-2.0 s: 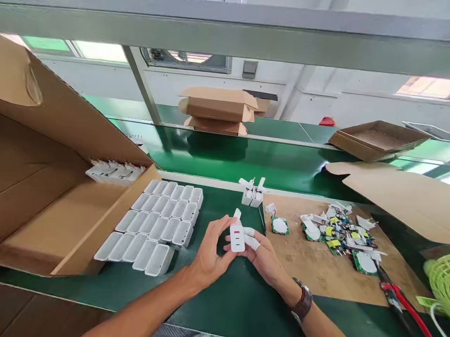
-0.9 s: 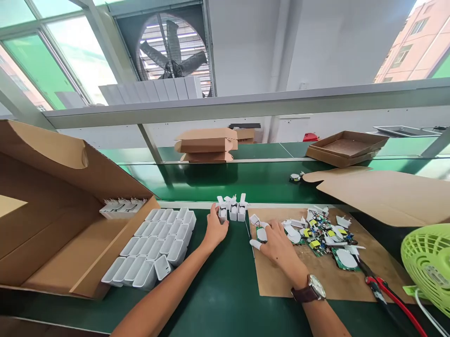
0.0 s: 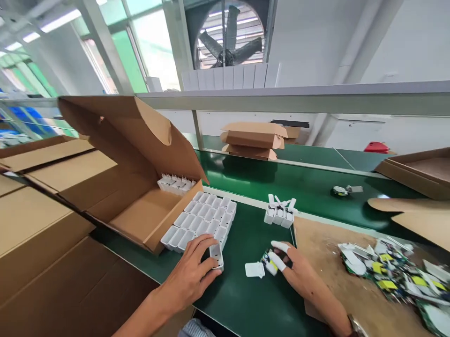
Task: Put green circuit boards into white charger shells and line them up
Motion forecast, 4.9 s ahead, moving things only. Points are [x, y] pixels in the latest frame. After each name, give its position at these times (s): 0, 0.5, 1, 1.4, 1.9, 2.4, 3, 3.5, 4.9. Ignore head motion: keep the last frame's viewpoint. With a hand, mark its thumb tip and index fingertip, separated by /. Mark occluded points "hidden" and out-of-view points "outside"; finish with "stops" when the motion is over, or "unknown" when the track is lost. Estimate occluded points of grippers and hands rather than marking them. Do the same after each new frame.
white charger shell: [217, 256] [260, 238] [261, 238] [261, 239] [259, 240] [260, 240] [261, 241] [267, 248] [263, 243]
green circuit board with plug cap: [270, 262] [273, 254] [274, 253] [278, 236] [272, 238] [274, 238] [275, 240] [273, 246] hidden
left hand: [214, 264]/[215, 270] [258, 246]/[262, 248] [261, 253]/[258, 223] [260, 248]/[258, 223] [258, 247]/[263, 225] [260, 248]/[264, 227] [261, 250]/[264, 229] [264, 249]/[263, 227] [257, 239]/[256, 224]
right hand: [277, 257]/[270, 246] [286, 263]/[272, 250] [288, 268]/[275, 253] [287, 254]/[286, 230] [283, 259]/[280, 232] [284, 259]/[282, 231] [284, 262]/[276, 233] [279, 258]/[267, 242] [271, 257]/[264, 243]

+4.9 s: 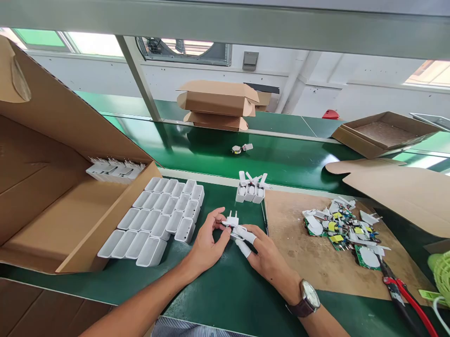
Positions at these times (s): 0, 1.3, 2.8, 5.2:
white charger shell: [233, 230] [228, 201] [232, 192] [232, 192]
white charger shell: [185, 230] [185, 230] [185, 230] [226, 221]
green circuit board with plug cap: [237, 149] [237, 149] [228, 139] [238, 243]
left hand: [227, 227]/[225, 210] [230, 210]/[225, 181] [227, 136]/[224, 136] [226, 238]/[225, 220]
right hand: [242, 242]/[234, 231] [247, 237]/[240, 228] [245, 242]/[238, 236] [251, 246]/[244, 228]

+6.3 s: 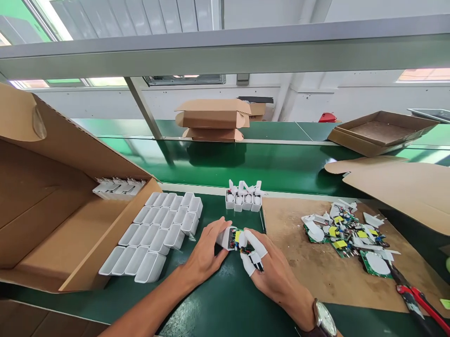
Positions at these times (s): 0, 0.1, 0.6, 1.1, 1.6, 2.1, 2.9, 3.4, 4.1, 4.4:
left hand: [225, 244]/[225, 219] [226, 243]/[226, 219] [228, 245]/[226, 219] [229, 245]/[227, 219] [232, 253]/[231, 221] [225, 242]/[221, 213] [217, 233]/[223, 230] [215, 230]/[220, 234] [231, 250]/[222, 224] [226, 247]/[220, 220]
right hand: [251, 252]/[246, 230] [251, 253]/[246, 230] [251, 253]/[245, 227] [250, 251]/[245, 225] [244, 256]/[240, 231] [240, 252]/[228, 241] [235, 249]/[221, 238] [234, 249]/[225, 238] [232, 240]/[224, 237] [230, 243]/[228, 229]

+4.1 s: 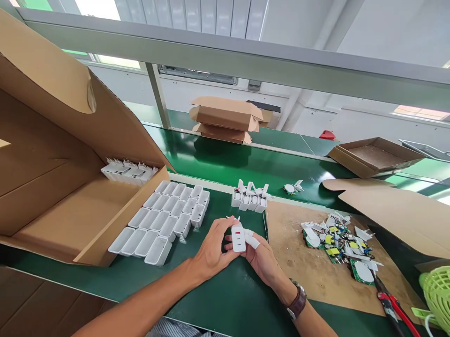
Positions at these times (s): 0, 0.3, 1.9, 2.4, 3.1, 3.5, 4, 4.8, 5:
white charger shell: [238, 238] [232, 231] [228, 197] stops
white charger shell: [198, 215] [198, 215] [198, 215] [198, 215] [198, 215] [197, 215] [229, 221] [241, 243] [237, 238]
green circuit board with plug cap: [290, 189] [290, 189] [290, 189] [270, 215] [240, 253] [240, 252] [258, 247] [263, 221] [261, 224]
left hand: [238, 243]/[236, 218] [233, 241]/[232, 215] [232, 288]/[242, 264] unknown

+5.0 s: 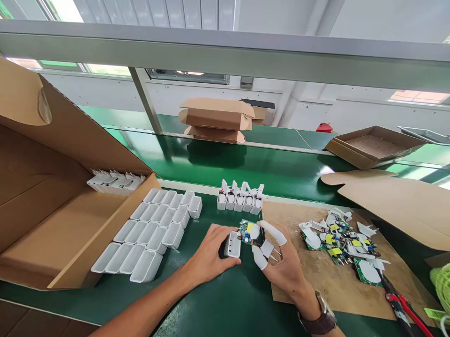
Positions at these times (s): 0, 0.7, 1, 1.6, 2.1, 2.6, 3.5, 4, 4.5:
green circuit board with plug cap: [250, 232] [238, 239] [238, 239] [240, 239] [239, 245] hidden hidden hidden hidden
left hand: [236, 259]/[239, 231] [226, 240]/[236, 220] [226, 239]/[237, 220] [228, 241]/[237, 222] [233, 248]/[240, 225] [233, 244]/[231, 220] [228, 240]/[224, 218] [227, 242]/[227, 224] [238, 255]/[225, 218]
right hand: [261, 243]/[261, 223] [253, 255]/[244, 231] [254, 255]/[245, 231] [254, 255]/[245, 230] [251, 254]/[240, 231] [245, 251]/[233, 239] [241, 251]/[232, 238] [236, 251]/[231, 236] [241, 243]/[237, 233]

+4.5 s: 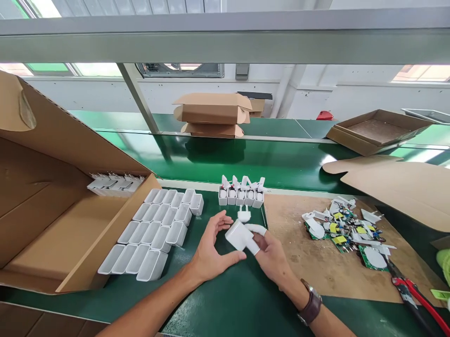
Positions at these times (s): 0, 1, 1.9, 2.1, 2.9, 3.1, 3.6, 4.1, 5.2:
white charger shell: [238, 236] [238, 235] [212, 194] [213, 195] stops
white charger shell: [197, 203] [197, 203] [197, 203] [197, 203] [225, 230] [235, 240] [235, 242] [226, 232] [223, 229]
green circuit board with plug cap: hidden [315, 229] [315, 229] [315, 229] [315, 229] [315, 229] [333, 226] [242, 239] [246, 232]
left hand: [242, 250]/[226, 214] [237, 246]/[235, 218] [216, 201]/[210, 166] [218, 201]/[212, 167] [222, 238]/[222, 241] [237, 252]/[237, 255] [232, 256]/[234, 258] [224, 242]/[228, 221] [224, 238]/[225, 214]
right hand: [244, 238]/[240, 228] [242, 243]/[238, 228] [247, 249]/[239, 243] [246, 249]/[238, 244] [285, 218]/[279, 203] [314, 229]/[312, 224] [329, 223]/[322, 209] [238, 243]/[227, 229] [260, 243]/[249, 231]

